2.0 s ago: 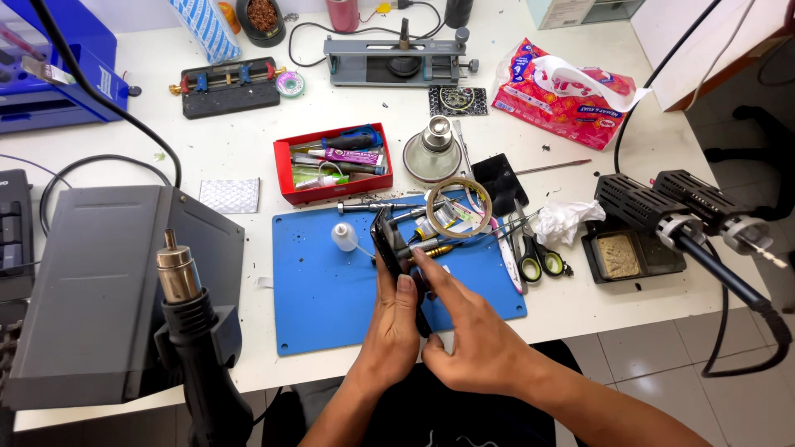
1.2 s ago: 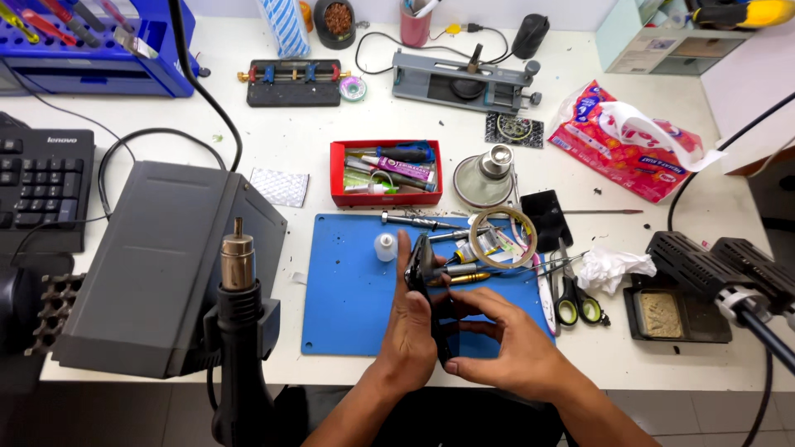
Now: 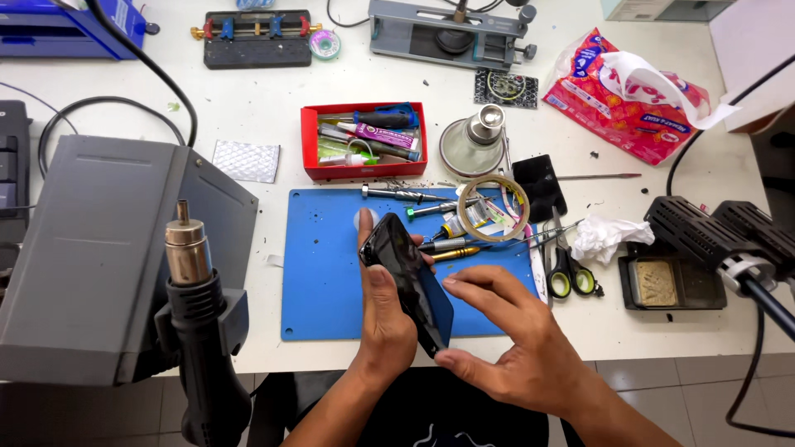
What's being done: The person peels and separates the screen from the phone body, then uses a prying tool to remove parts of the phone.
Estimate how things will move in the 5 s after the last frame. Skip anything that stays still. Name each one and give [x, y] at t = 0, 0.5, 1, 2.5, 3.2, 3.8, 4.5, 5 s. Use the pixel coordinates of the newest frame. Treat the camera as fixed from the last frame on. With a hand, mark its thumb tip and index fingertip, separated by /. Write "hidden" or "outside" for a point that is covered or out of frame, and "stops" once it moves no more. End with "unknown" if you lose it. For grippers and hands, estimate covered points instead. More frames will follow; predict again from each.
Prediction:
black smartphone with loose screen: [407, 283] [401, 274] [401, 279] [386, 291] [394, 295] [415, 310] [469, 293] [478, 293]
left hand: [374, 268]/[364, 214] [350, 263]/[344, 212] [368, 275]/[354, 221] [324, 267]/[356, 214] [337, 244]/[377, 215] [358, 251]/[398, 219] [429, 219]/[484, 242] [428, 225]/[504, 255]
right hand: [439, 357]/[444, 284] [439, 349]/[441, 286] [452, 338]/[443, 289] [464, 348]/[450, 338] [465, 371]/[450, 356] [485, 395]/[473, 380] [523, 373]/[519, 370] [544, 370]/[532, 354]

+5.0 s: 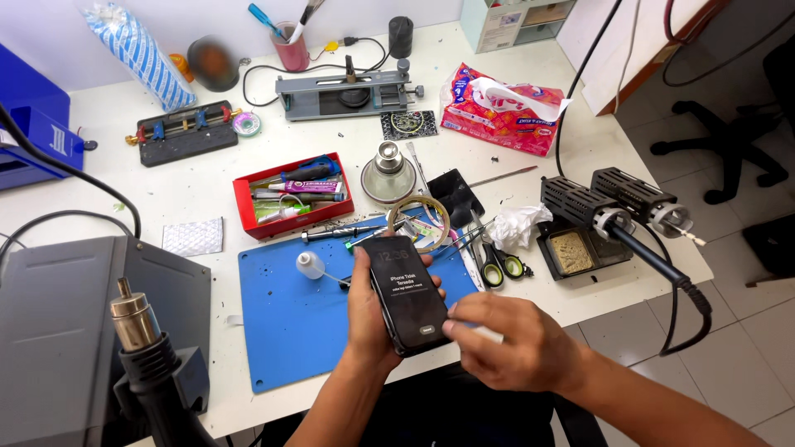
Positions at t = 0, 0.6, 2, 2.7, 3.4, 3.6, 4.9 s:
black smartphone with loose screen: [405, 293] [390, 279] [387, 277] [389, 270] [392, 269] [384, 275] [386, 281]
left hand: [356, 248]/[427, 257] [356, 277]/[353, 228] [344, 281]/[354, 225] [352, 257]/[358, 222] [365, 273]/[367, 233] [328, 283]/[359, 229] [355, 273]/[366, 230]
right hand: [465, 340]/[450, 329] [422, 334]/[416, 265] [415, 329]/[398, 255] [414, 318]/[403, 253] [404, 313]/[397, 249] [403, 314]/[392, 246] [395, 301]/[381, 250]

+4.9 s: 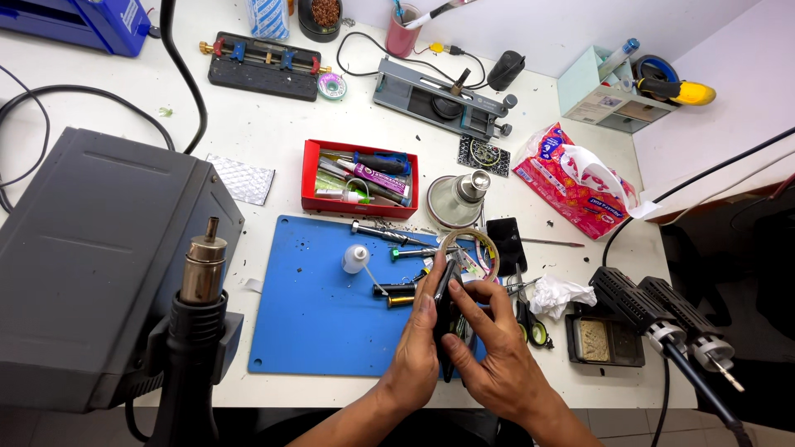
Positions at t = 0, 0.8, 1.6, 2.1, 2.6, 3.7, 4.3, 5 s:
black smartphone with loose screen: [448, 317] [447, 317] [445, 327] [441, 324] [438, 328] [423, 328] [416, 330] [426, 337]
left hand: [427, 299]/[442, 255] [427, 303]/[442, 261] [432, 306]/[434, 263] [411, 301]/[419, 259] [398, 299]/[421, 263] [365, 306]/[412, 269] [355, 303]/[393, 259] [383, 335]/[387, 295]
right hand: [447, 338]/[452, 282] [445, 341]/[446, 289] [447, 338]/[444, 286] [444, 334]/[443, 283] [439, 338]/[443, 288] [413, 369]/[457, 305] [412, 385]/[456, 309] [438, 384]/[454, 315]

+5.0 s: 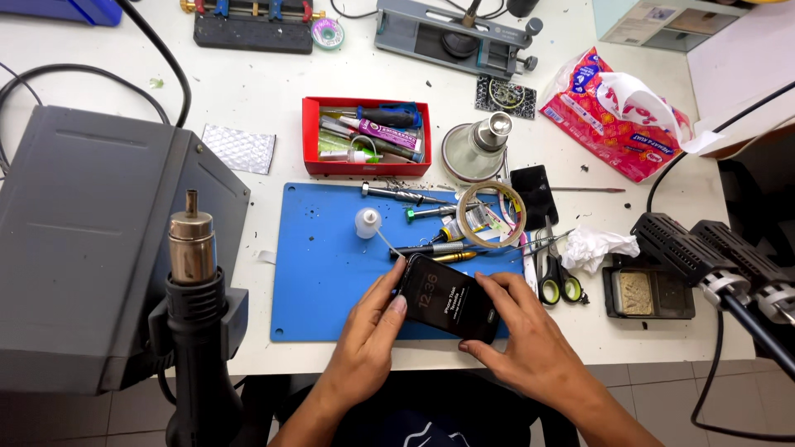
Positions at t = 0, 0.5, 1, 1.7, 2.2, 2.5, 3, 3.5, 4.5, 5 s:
left hand: [400, 300]/[404, 259] [406, 328]/[389, 277] [402, 328]/[389, 277] [393, 328]/[387, 311] [402, 331]/[384, 310] [382, 328]/[382, 308] [385, 308]/[376, 305] [381, 318]/[379, 303] [381, 317]/[378, 325] [379, 314]/[378, 327]
right hand: [463, 345]/[477, 275] [461, 343]/[466, 277] [465, 341]/[466, 278] [476, 330]/[470, 274] stops

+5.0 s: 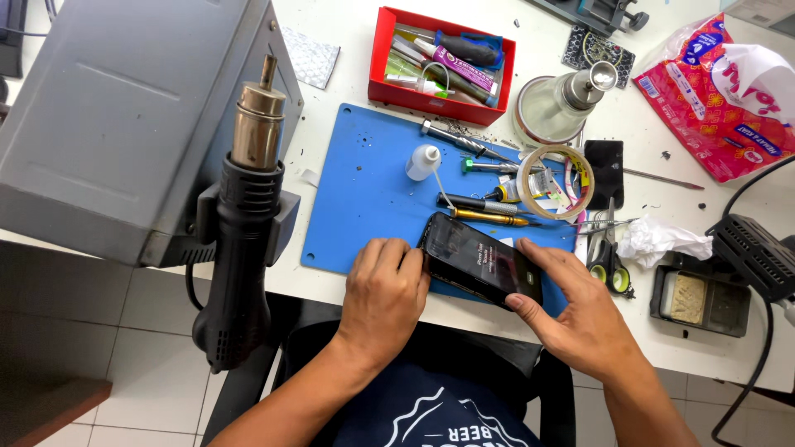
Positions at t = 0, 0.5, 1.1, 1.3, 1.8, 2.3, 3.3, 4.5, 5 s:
left hand: [415, 263]/[413, 275] [421, 262]/[412, 263] [420, 257]/[412, 268] [409, 253]/[408, 280] [400, 270]/[412, 282] [400, 265]/[414, 271] [390, 263]/[409, 275] [416, 261]/[407, 269] [416, 256]/[409, 272]

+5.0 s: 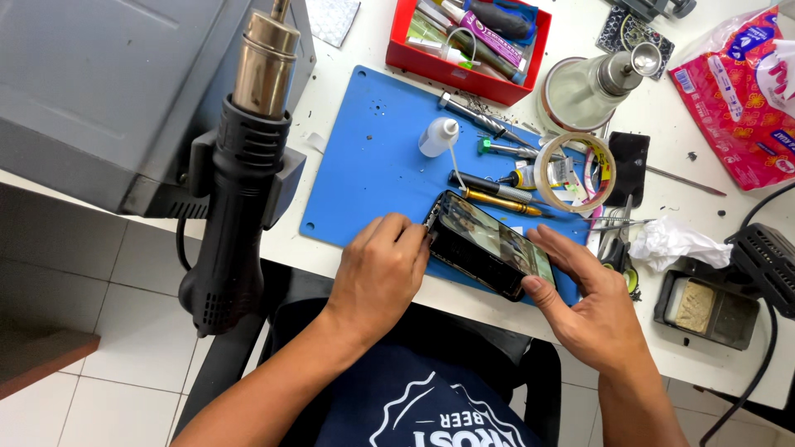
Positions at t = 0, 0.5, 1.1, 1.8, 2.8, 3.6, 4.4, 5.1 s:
left hand: [423, 236]/[414, 252] [416, 239]/[411, 256] [426, 236]/[419, 252] [422, 232]/[416, 232] [425, 234]/[417, 232] [420, 237]/[419, 239] [421, 228]/[411, 236] [421, 228]/[410, 231]

